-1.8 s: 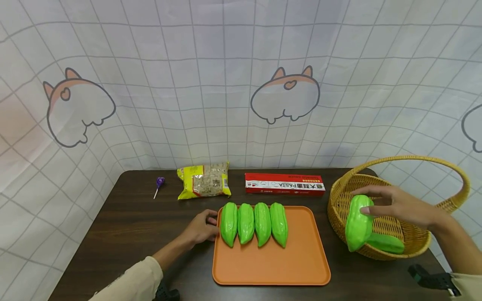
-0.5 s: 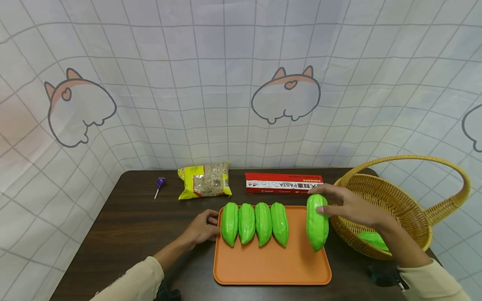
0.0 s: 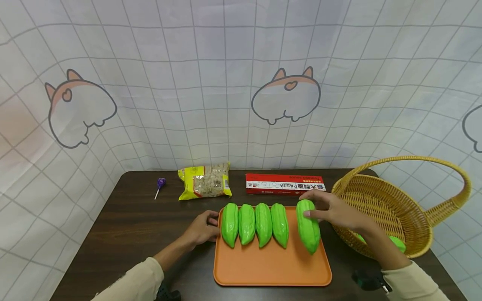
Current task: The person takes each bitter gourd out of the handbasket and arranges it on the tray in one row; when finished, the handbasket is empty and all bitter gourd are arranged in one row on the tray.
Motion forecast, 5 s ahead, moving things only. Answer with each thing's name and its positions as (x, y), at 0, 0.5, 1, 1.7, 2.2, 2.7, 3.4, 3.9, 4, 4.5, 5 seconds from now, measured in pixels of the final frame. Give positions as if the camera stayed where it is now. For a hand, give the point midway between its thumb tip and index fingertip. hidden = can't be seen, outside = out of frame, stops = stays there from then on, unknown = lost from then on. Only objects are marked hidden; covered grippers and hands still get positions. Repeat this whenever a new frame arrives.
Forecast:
green bitter gourd: (308, 226) (302, 227) (297, 225) stops
green bitter gourd: (392, 243) (392, 243) (392, 243) (392, 243) (392, 243) (392, 243) (392, 243) (392, 243) (392, 243) (392, 243) (377, 241)
right hand: (299, 205) (291, 206) (288, 205) (289, 207) (290, 207) (296, 206) (337, 211) (351, 208) (354, 209) (364, 217) (363, 222)

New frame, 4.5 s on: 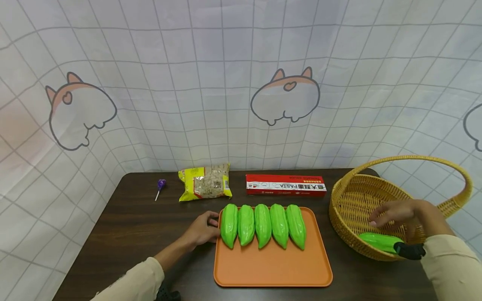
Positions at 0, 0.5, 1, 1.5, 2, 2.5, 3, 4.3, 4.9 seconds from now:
green bitter gourd: (382, 242) (376, 241) (373, 239) (363, 228) (363, 228) (361, 223) (365, 215) (376, 217) (368, 220)
right hand: (364, 217) (364, 222) (358, 229) (353, 216) (352, 217) (351, 212) (354, 205) (364, 205) (359, 211)

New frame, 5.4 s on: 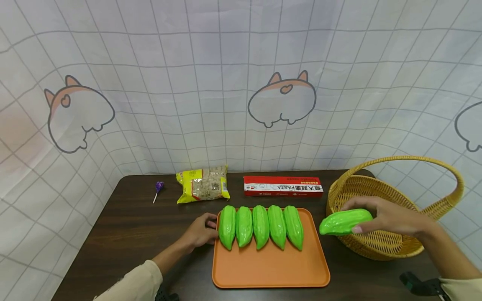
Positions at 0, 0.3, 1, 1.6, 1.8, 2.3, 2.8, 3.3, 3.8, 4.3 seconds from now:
green bitter gourd: (346, 222) (340, 222) (326, 220) (313, 222) (310, 222) (312, 225) (310, 226) (310, 226) (310, 225) hidden
right hand: (344, 217) (338, 215) (322, 201) (304, 203) (302, 203) (302, 204) stops

